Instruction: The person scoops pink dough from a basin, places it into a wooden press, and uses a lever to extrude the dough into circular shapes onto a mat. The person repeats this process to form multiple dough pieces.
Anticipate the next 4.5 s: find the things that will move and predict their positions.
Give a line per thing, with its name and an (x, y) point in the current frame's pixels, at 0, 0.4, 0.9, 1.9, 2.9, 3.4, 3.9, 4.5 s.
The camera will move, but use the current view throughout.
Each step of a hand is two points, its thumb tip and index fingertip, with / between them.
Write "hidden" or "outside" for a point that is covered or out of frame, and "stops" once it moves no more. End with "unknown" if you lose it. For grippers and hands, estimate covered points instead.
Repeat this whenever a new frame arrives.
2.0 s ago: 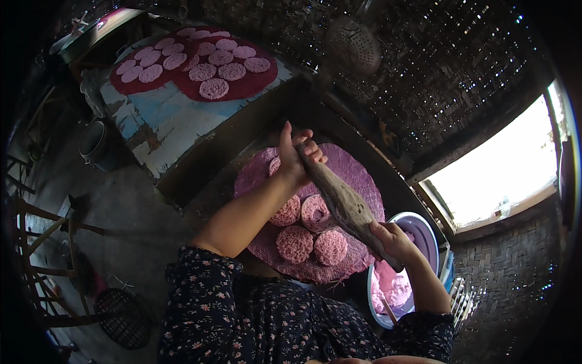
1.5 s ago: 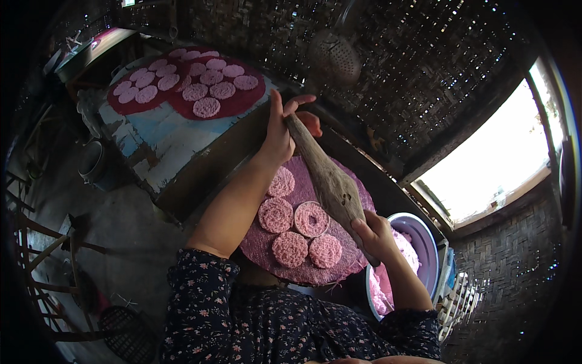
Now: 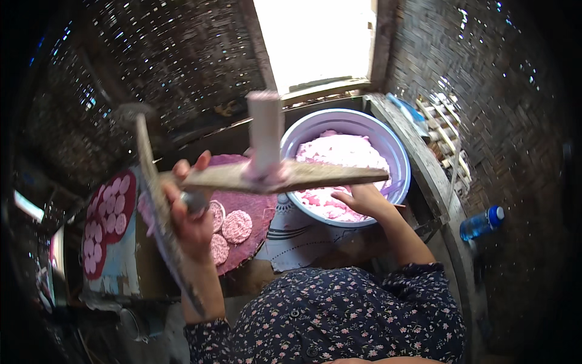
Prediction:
wooden press plunger with handles: (266, 173) (223, 243) (218, 253) (304, 223) (301, 205) (300, 207) (307, 213) (303, 211)
wooden press base with metal barrel: (164, 217) (131, 255) (128, 266) (284, 178) (288, 169) (269, 162) (288, 171) (291, 166)
flat wooden spatula: (382, 203) (385, 198) (348, 215) (359, 126) (353, 147) (350, 129) (346, 141) (344, 133)
left hand: (186, 206)/(184, 198) (154, 278)/(150, 264) (155, 288)/(151, 277) (289, 184)/(285, 169) (285, 171)/(278, 160) (283, 164)/(277, 150) (294, 174)/(287, 165) (292, 175)/(283, 166)
right hand: (340, 192)/(342, 177) (380, 200)/(382, 199) (341, 216)/(351, 218) (378, 145)/(379, 146) (339, 157)/(339, 150) (361, 141)/(366, 124) (316, 164)/(321, 159) (320, 156)/(325, 153)

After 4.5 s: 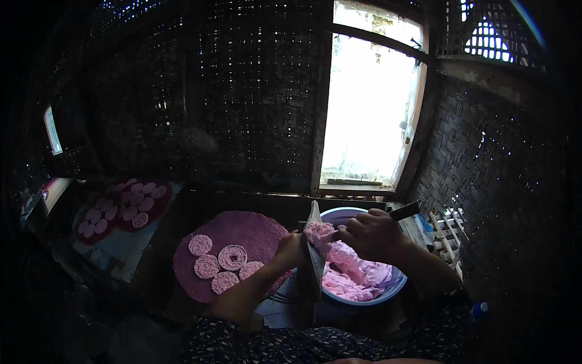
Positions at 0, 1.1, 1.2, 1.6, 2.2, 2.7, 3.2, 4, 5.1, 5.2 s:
wooden press plunger with handles: (312, 282) (325, 273) (318, 274) (322, 277) (295, 272) (288, 228) (260, 220) (269, 204) (245, 226) (243, 227)
wooden press base with metal barrel: (315, 244) (314, 234) (308, 232) (314, 231) (236, 221) (238, 251) (234, 243) (241, 233) (236, 245) (233, 244)
flat wooden spatula: (368, 225) (359, 241) (355, 247) (355, 244) (361, 292) stops
left hand: (314, 251)/(308, 242) (313, 235)/(310, 230) (307, 233)/(305, 229) (314, 235)/(310, 232) (264, 238)/(260, 227) (248, 264)/(246, 241) (237, 258)/(233, 243) (193, 211)/(207, 173) (192, 199)/(206, 197) (188, 197)/(203, 195)
right hand: (347, 237)/(351, 236) (355, 244)/(360, 239) (352, 252)/(357, 247) (351, 246)/(356, 242) (340, 268)/(303, 272) (291, 231)/(281, 236) (255, 251)/(261, 194) (290, 243)/(261, 250) (280, 244)/(276, 255) (277, 244)/(276, 255)

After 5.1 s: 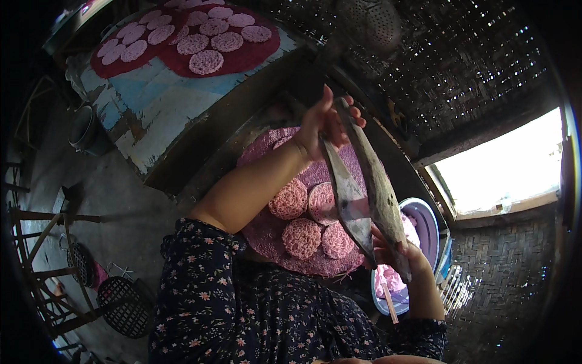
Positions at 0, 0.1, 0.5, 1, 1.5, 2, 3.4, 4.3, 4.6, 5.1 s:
wooden press plunger with handles: (381, 191) (380, 190) (410, 186) (306, 170) (181, 182) (188, 176) (192, 179) (405, 153) (400, 148) (374, 141)
wooden press base with metal barrel: (351, 202) (349, 199) (369, 204) (272, 175) (225, 210) (233, 204) (236, 213) (352, 155) (363, 162) (351, 156)
left hand: (325, 85)/(349, 100) (320, 79)/(346, 94) (311, 71)/(351, 81) (297, 185)/(297, 163) (236, 200)/(228, 191) (232, 189)/(224, 175) (226, 183)/(224, 167) (322, 89)/(361, 77) (324, 38)/(373, 52) (301, 52)/(333, 62)
right hand: (402, 247)/(374, 234) (399, 244)/(374, 233) (428, 253)/(381, 228) (341, 240)/(356, 207) (325, 242)/(344, 209) (336, 231)/(347, 208) (352, 166)/(354, 165) (427, 189)/(350, 188) (422, 171)/(369, 196) (398, 162)/(364, 181)

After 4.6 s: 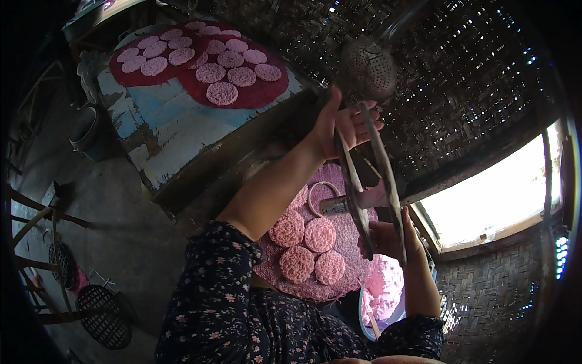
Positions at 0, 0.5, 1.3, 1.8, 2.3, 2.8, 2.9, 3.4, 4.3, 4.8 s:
wooden press plunger with handles: (388, 187) (365, 180) (361, 192) (359, 188) (347, 172) (171, 198) (169, 198) (170, 201) (164, 204) (154, 218)
wooden press base with metal barrel: (356, 198) (344, 193) (345, 198) (345, 196) (328, 167) (196, 213) (194, 212) (198, 218) (193, 226) (186, 237)
round ring mold: (324, 199) (324, 199) (324, 199) (324, 199) (324, 199) (324, 199) (324, 199) (324, 196) (341, 224) (336, 222)
left hand: (331, 87)/(370, 101) (307, 96)/(334, 107) (315, 108)/(333, 122) (311, 105)/(336, 118) (333, 191)/(338, 160) (186, 179)/(194, 205) (183, 177)/(188, 208) (175, 191)/(203, 203) (178, 198)/(201, 205) (172, 208)/(197, 214)
right hand: (407, 207)/(358, 229) (385, 199)/(355, 216) (380, 205)/(359, 220) (376, 207)/(361, 223) (360, 203)/(344, 202) (339, 219)/(338, 213) (339, 211)/(340, 209) (339, 201)/(341, 202) (358, 230)/(361, 230) (366, 238)/(368, 231)

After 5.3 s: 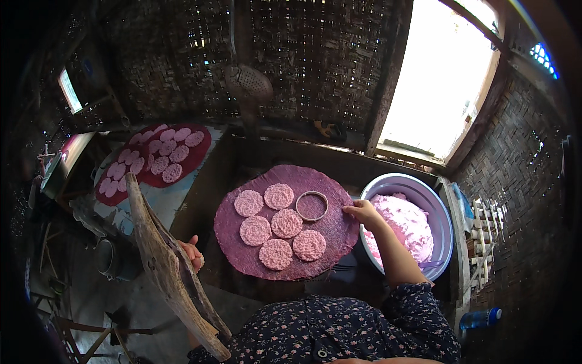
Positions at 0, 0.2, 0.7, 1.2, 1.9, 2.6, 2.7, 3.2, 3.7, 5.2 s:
wooden press plunger with handles: (161, 264) (161, 271) (193, 256) (328, 200) (176, 250) (176, 255) (176, 255) (327, 206) (335, 220) (343, 201)
wooden press base with metal barrel: (186, 267) (185, 274) (217, 262) (305, 203) (206, 259) (204, 263) (205, 262) (307, 217) (326, 233) (333, 209)
round ring mold: (312, 206) (312, 206) (312, 206) (312, 206) (318, 252) (315, 249) stops
left hand: (168, 256)/(183, 247) (168, 265)/(182, 253) (198, 252)/(212, 233) (314, 218)/(309, 199) (168, 227)/(199, 209) (174, 224)/(199, 239) (175, 224)/(200, 237) (304, 219)/(302, 189) (262, 178)/(285, 170) (318, 220)/(321, 218)
right hand: (344, 209)/(345, 211) (348, 216)/(349, 217) (336, 255)/(339, 248) (367, 238)/(328, 240) (323, 270)/(319, 265) (325, 269)/(319, 261) (325, 269)/(320, 259) (354, 240)/(327, 257) (369, 227)/(364, 253) (370, 232)/(362, 242)

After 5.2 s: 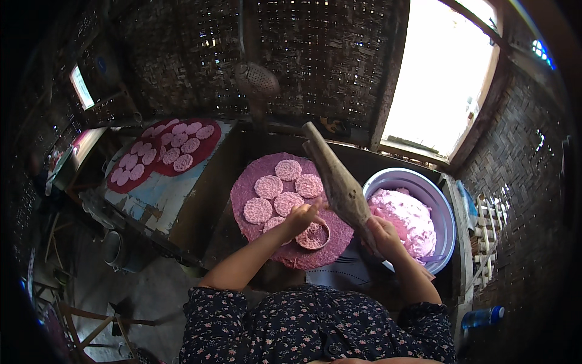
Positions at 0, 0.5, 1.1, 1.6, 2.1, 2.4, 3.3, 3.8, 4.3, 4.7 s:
wooden press plunger with handles: (343, 189) (423, 145) (462, 201) (266, 188) (205, 211) (188, 224) (359, 240) (366, 256) (371, 241) (377, 247)
wooden press base with metal barrel: (334, 197) (398, 144) (310, 178) (182, 205) (143, 218) (128, 229) (336, 202) (391, 222) (372, 201) (383, 212)
flat wooden spatula: (424, 271) (424, 271) (424, 271) (413, 265) (414, 243) (389, 238) (436, 222) (461, 207) (460, 202) (451, 208)
left hand: (320, 209)/(323, 207) (377, 161)/(367, 145) (340, 192)/(343, 180) (174, 194)/(193, 183) (133, 222)/(148, 212) (122, 242)/(127, 221) (345, 216)/(345, 206) (389, 231)/(389, 212) (375, 210)/(372, 195) (383, 220)/(380, 199)
right hand: (369, 219)/(362, 230) (414, 139)/(425, 119) (494, 208)/(509, 199) (400, 260)/(405, 258) (417, 247)/(415, 249) (386, 245)/(385, 245) (450, 236)/(441, 238) (444, 217)/(444, 205) (459, 213)/(465, 203) (431, 215)/(441, 213)

